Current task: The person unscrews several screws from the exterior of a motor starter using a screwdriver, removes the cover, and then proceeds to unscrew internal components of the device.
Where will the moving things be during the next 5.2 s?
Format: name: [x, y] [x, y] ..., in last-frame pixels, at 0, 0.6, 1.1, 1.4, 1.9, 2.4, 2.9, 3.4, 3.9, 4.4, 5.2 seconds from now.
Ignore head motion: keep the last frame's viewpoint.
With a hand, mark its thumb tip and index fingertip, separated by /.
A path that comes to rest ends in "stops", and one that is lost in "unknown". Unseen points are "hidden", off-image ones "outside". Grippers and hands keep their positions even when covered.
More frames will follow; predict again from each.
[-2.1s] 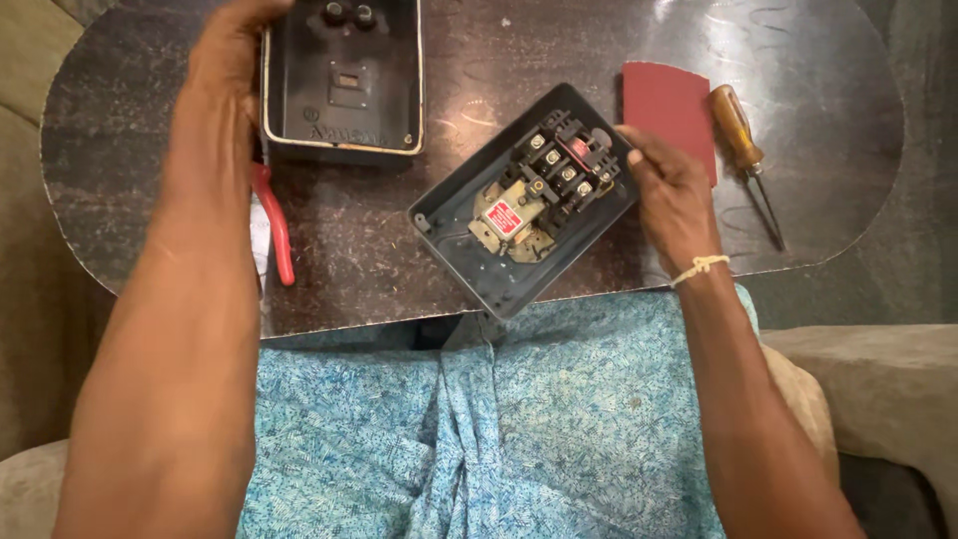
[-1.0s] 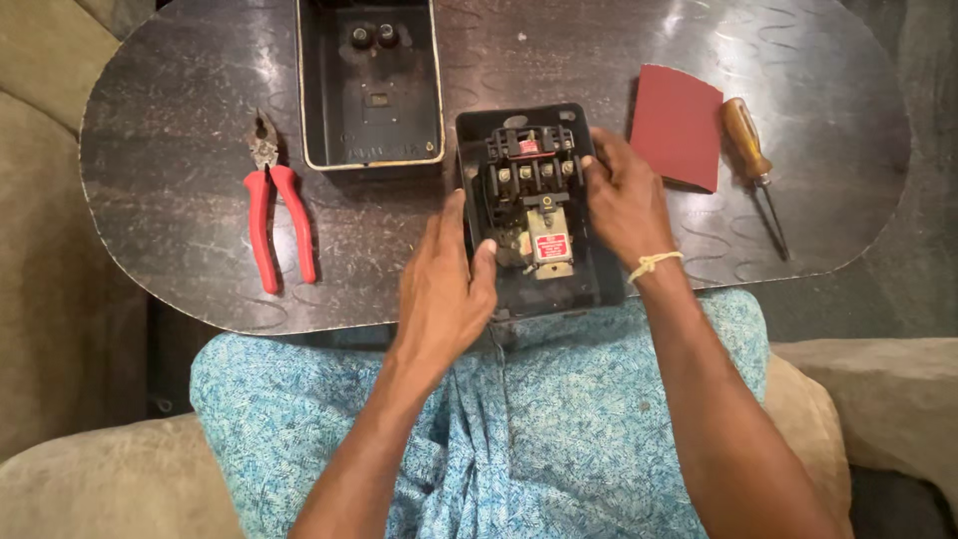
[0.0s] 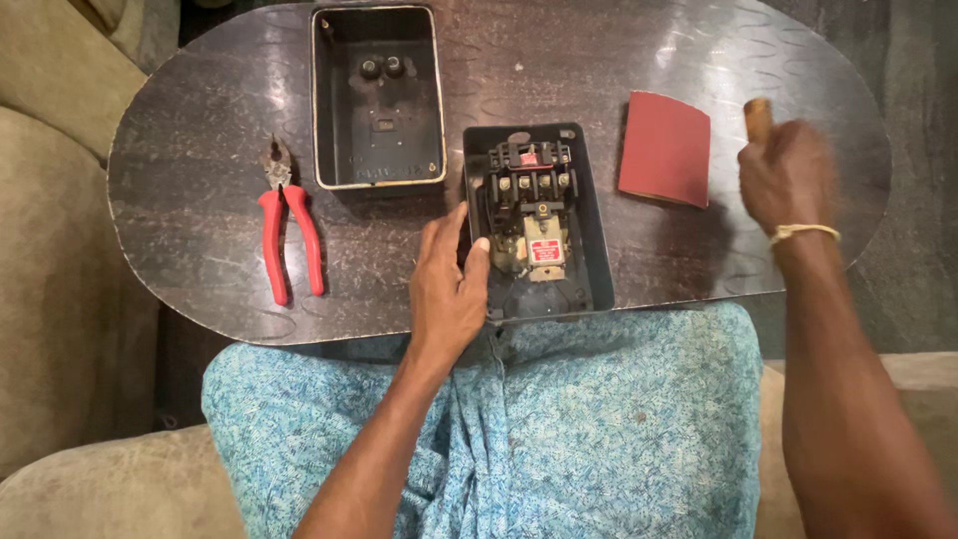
amber-handled screwdriver: [760, 132] [757, 138] [708, 141] [695, 144] [687, 148] [650, 163] [640, 160] [628, 162] [641, 141] [656, 142] [675, 124]
left hand: [479, 242]/[460, 205] [533, 299]/[484, 232] [564, 315]/[500, 239] stops
right hand: [749, 141]/[756, 153] [913, 125]/[763, 144] [851, 129]/[707, 167] [838, 125]/[686, 175] [829, 126]/[667, 184] [750, 149]/[622, 179] [738, 136]/[616, 188] [693, 134]/[609, 192] [740, 113]/[636, 161] [747, 114]/[637, 179] [813, 87]/[671, 144]

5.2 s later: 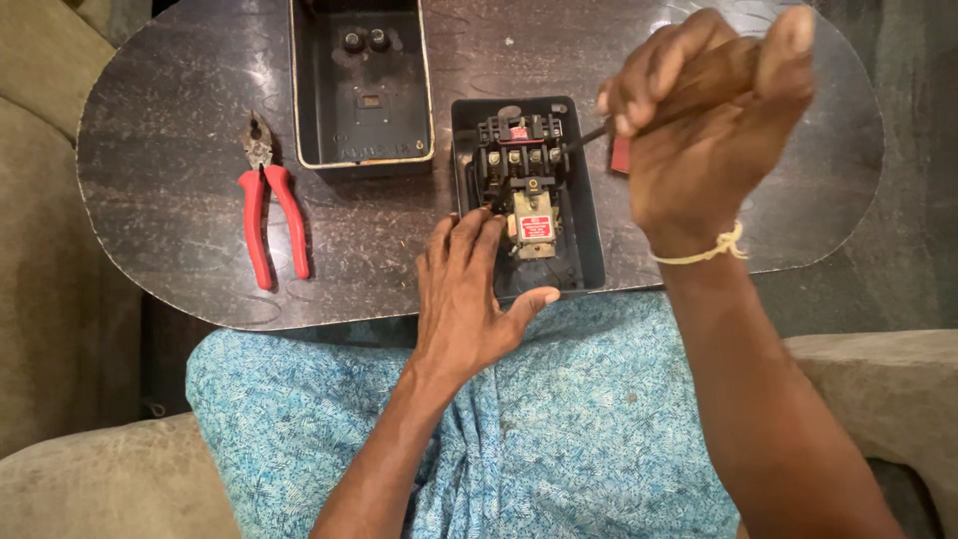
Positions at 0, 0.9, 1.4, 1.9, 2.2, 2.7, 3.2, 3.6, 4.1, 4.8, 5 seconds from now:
amber-handled screwdriver: [677, 97] [662, 104] [663, 104] [615, 125] [607, 120] [605, 126] [610, 129] [610, 134] [617, 108] [609, 115] [628, 107]
left hand: [557, 295]/[493, 220] [557, 258]/[509, 218] [558, 256]/[510, 220] [567, 270]/[506, 217] [555, 267]/[510, 223] [553, 267]/[510, 217] [549, 262]/[509, 214] [549, 267]/[514, 217] [548, 274]/[516, 220] [537, 265]/[505, 221] [510, 247]/[496, 212]
right hand: [817, 58]/[670, 120] [813, 83]/[686, 105] [819, 69]/[685, 93] [703, 69]/[623, 80] [688, 41]/[611, 112] [679, 57]/[597, 111] [708, 73]/[609, 126] [702, 79]/[605, 151] [674, 0]/[599, 137] [717, 7]/[603, 90] outside/[601, 77]

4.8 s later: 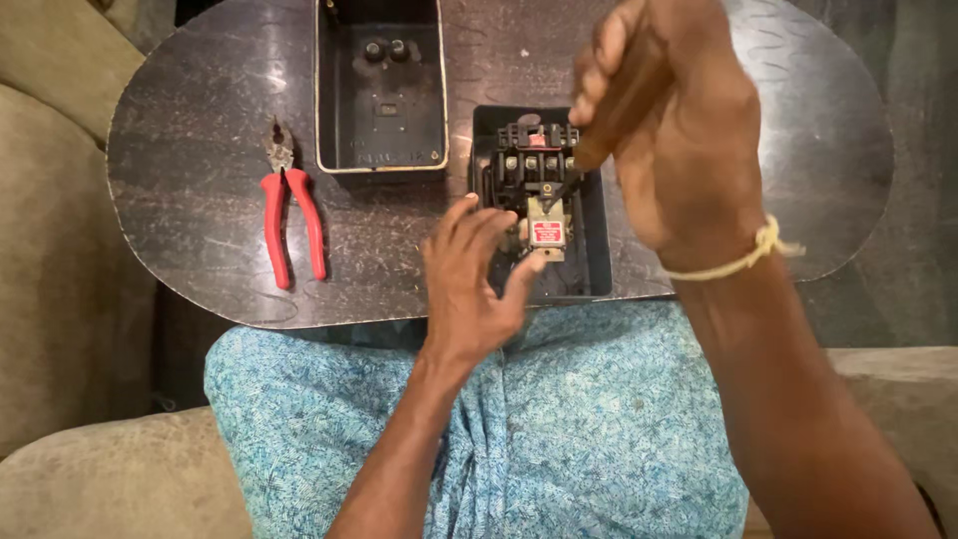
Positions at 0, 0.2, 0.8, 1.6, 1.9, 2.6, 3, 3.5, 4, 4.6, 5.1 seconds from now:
amber-handled screwdriver: [614, 120] [633, 112] [623, 115] [623, 137] [633, 120] [608, 106] [625, 111] [617, 103] [631, 92] [627, 95] [623, 104]
left hand: [543, 267]/[513, 224] [517, 249]/[504, 214] [525, 194]/[541, 160] [576, 191]/[581, 179] [580, 188]/[576, 172] [561, 182]/[562, 167] [573, 191]/[570, 170] [545, 238]/[536, 207] [556, 233]/[535, 190] [582, 252]/[519, 193] [571, 241]/[520, 217]
right hand: [718, 17]/[609, 95] outside/[607, 83] outside/[627, 102] [746, 83]/[610, 125] [582, 153]/[593, 122] [580, 135]/[592, 67] [566, 137]/[594, 81] [587, 124]/[610, 93] [584, 104]/[622, 64] [593, 92]/[648, 10] [614, 87]/[626, 37]

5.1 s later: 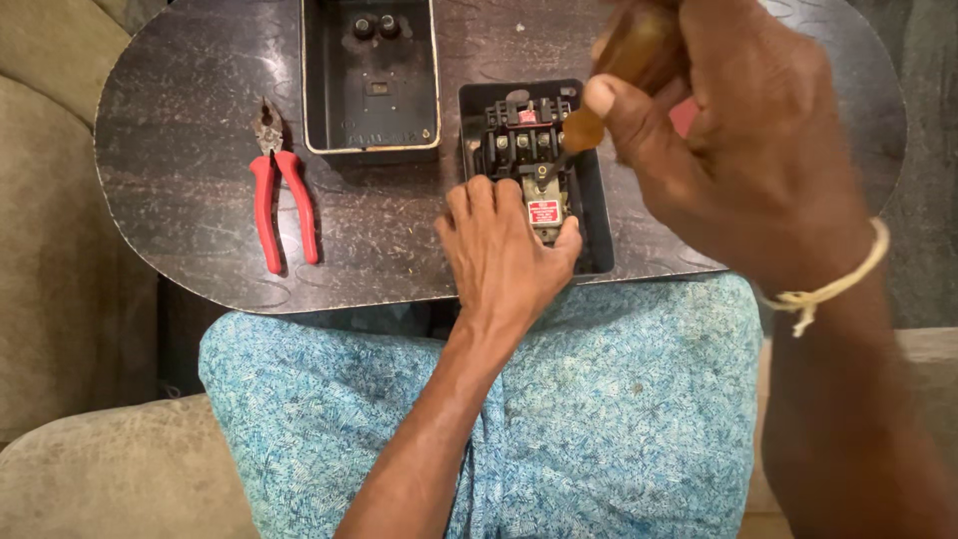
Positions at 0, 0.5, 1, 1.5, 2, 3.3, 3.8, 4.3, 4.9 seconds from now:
amber-handled screwdriver: [617, 84] [614, 115] [634, 91] [623, 126] [651, 91] [667, 93] [709, 106] [824, 114] [728, 157]
metal contact assembly with red label: [542, 204] [541, 201] [541, 199] [542, 201] [543, 200] [540, 193] [502, 190] [407, 227] [385, 200]
left hand: [570, 230]/[518, 206] [567, 226]/[519, 207] [566, 223]/[519, 207] [566, 220]/[517, 212] [568, 214]/[522, 211] [569, 204]/[525, 204] [531, 207]/[486, 215] [434, 238]/[392, 240] [412, 209]/[374, 216]
right hand: [608, 66]/[620, 12] [614, 105]/[624, 63] [600, 144]/[645, 99] [598, 145]/[629, 118] [585, 130]/[653, 47] [619, 128]/[665, 48] [808, 55]/[792, 89] [919, 67]/[843, 108] [768, 75]/[743, 116]

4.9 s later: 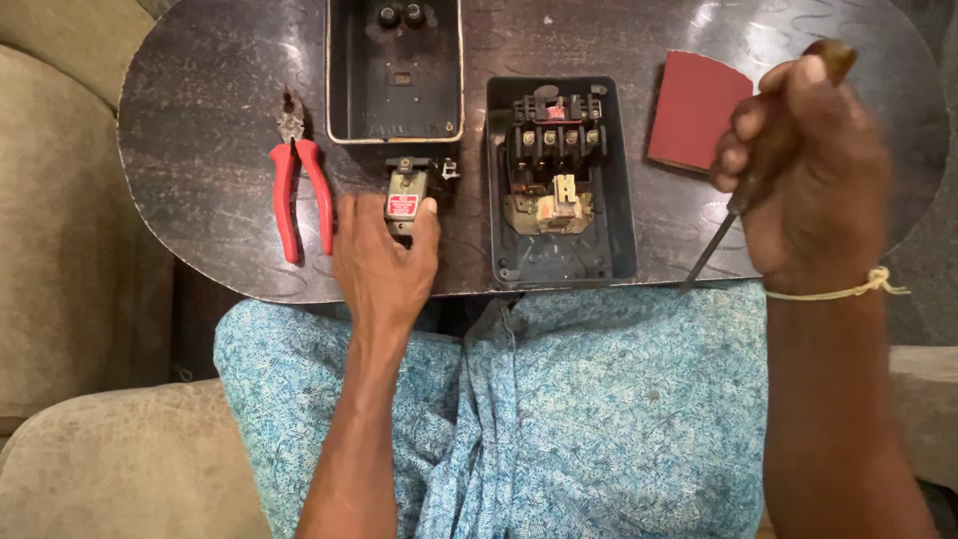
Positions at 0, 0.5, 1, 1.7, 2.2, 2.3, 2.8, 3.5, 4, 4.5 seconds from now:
amber-handled screwdriver: [766, 162] [716, 178] [711, 183] [639, 169] [630, 177] [630, 177] [722, 162] [770, 110] [726, 140] [671, 160]
left hand: [432, 206]/[393, 212] [400, 194]/[403, 197] [405, 194]/[383, 175] [427, 211]/[392, 177] [428, 227]/[374, 176] [422, 232]/[377, 189] [537, 260]/[497, 201] [502, 272]/[498, 206] [508, 262]/[496, 202] [501, 263]/[495, 198]
right hand: [816, 77]/[785, 120] [734, 102]/[712, 123] [722, 109]/[703, 130] [613, 172]/[629, 162] [612, 197]/[630, 171] [613, 198]/[632, 174] [710, 99]/[710, 121] [940, 66]/[791, 94] [876, 74]/[738, 124] [781, 101]/[666, 164]

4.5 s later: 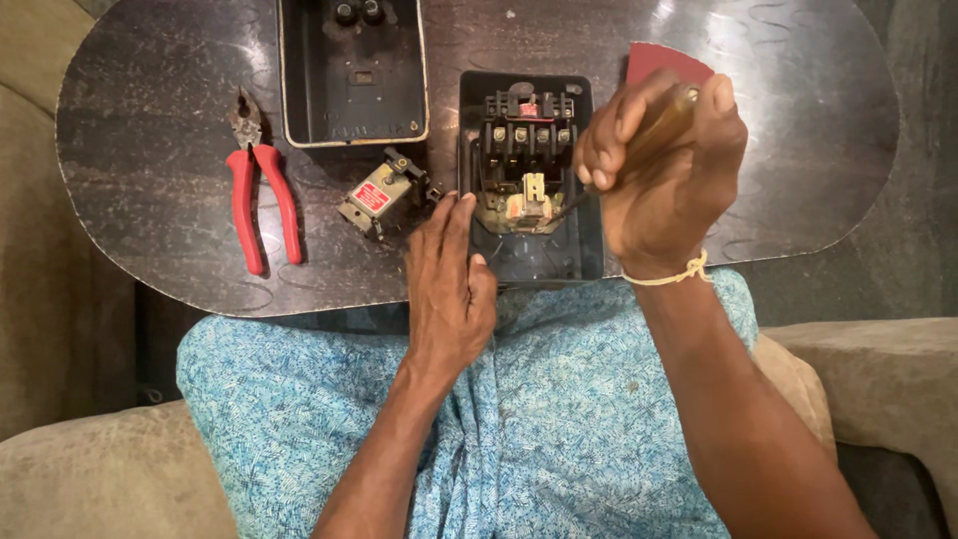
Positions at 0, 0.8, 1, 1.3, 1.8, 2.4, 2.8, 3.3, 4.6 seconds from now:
motor starter base with terminals: [530, 177] [528, 181] [530, 186] [529, 190] [531, 193] [530, 193] [530, 194] [537, 195] [525, 188]
amber-handled screwdriver: [635, 153] [752, 102] [755, 97] [755, 92] [748, 95] [723, 113] [711, 112] [752, 105] [612, 142]
left hand: [474, 264]/[464, 198] [462, 261]/[458, 187] [453, 259]/[445, 185] [433, 234]/[430, 185] [428, 218]/[427, 191] [498, 272]/[409, 192] [530, 309]/[424, 189] [513, 295]/[413, 200] [530, 304]/[427, 198]
right hand: [737, 90]/[630, 157] [919, 49]/[767, 103] [933, 59]/[773, 95] [945, 58]/[784, 81] [942, 62]/[784, 81] [890, 68]/[746, 100] [862, 67]/[736, 98] [936, 52]/[790, 88] [675, 88]/[611, 130]

